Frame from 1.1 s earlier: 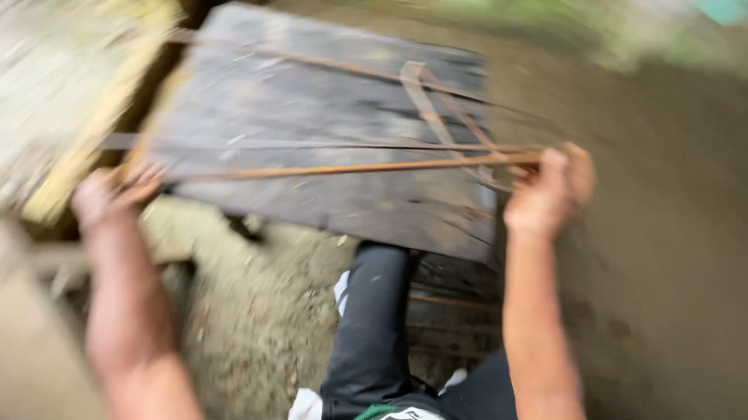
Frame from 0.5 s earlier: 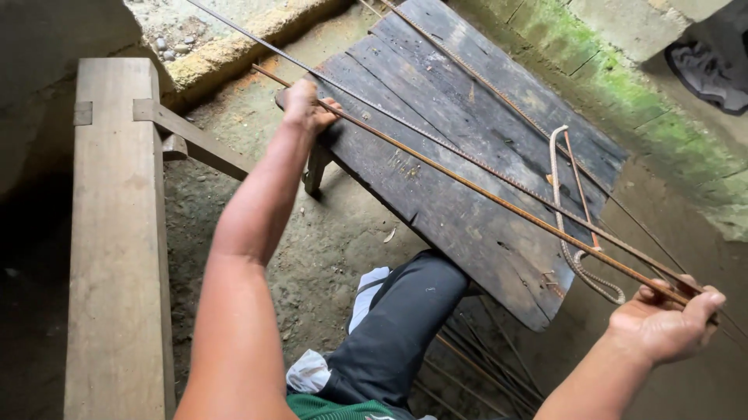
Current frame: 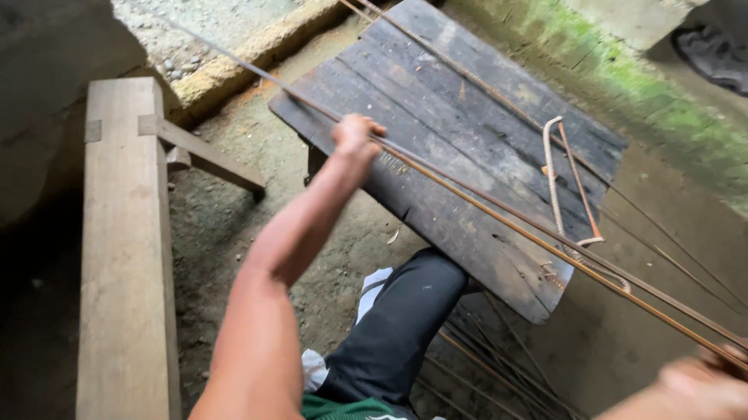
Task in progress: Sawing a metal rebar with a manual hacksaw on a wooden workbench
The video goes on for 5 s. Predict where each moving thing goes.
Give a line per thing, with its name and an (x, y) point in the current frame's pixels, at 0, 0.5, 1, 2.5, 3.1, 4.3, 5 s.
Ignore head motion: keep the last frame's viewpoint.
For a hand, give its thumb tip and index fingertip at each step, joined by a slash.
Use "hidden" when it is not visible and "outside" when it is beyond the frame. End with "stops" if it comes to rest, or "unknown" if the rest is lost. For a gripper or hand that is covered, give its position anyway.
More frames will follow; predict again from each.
short rusty rebar: (508, 218) (629, 361) (628, 369) (646, 392) (598, 375) (600, 392) (603, 392)
long gray-brown rebar: (427, 166) (529, 280) (569, 290) (556, 303) (527, 302) (529, 315) (524, 315)
left hand: (353, 120)/(353, 115) (513, 253)/(530, 262) (515, 244)/(516, 248) (651, 408)/(621, 363) (607, 398)/(585, 359) (603, 413)/(579, 369) (606, 411)/(578, 371)

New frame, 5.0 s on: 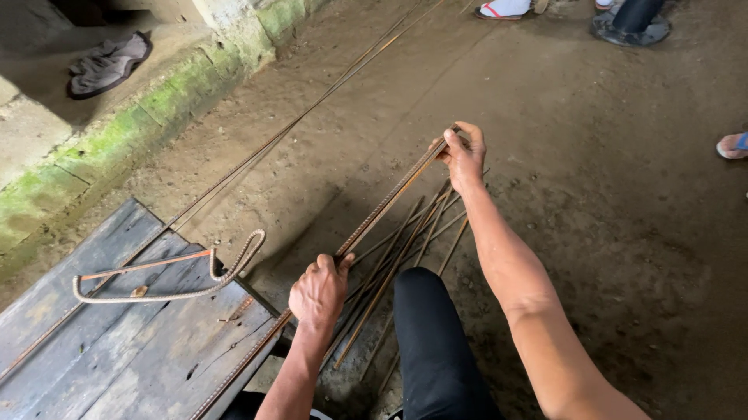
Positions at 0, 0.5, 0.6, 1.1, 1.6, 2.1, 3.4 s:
short rusty rebar: (345, 253) (348, 252) (347, 251) (344, 257) (373, 237) (312, 256) (332, 205)
long gray-brown rebar: (276, 327) (279, 323) (279, 324) (282, 326) (251, 349) (185, 408) (216, 342)
left hand: (353, 260)/(328, 273) (352, 260)/(327, 275) (354, 260)/(328, 274) (357, 261)/(329, 276) (364, 252)/(352, 261) (352, 227)/(344, 236) unknown
right hand: (448, 131)/(458, 124) (451, 131)/(459, 123) (453, 129)/(461, 122) (456, 131)/(464, 123) (476, 136)/(490, 135) (335, 312)/(332, 304) (296, 195)/(318, 228)

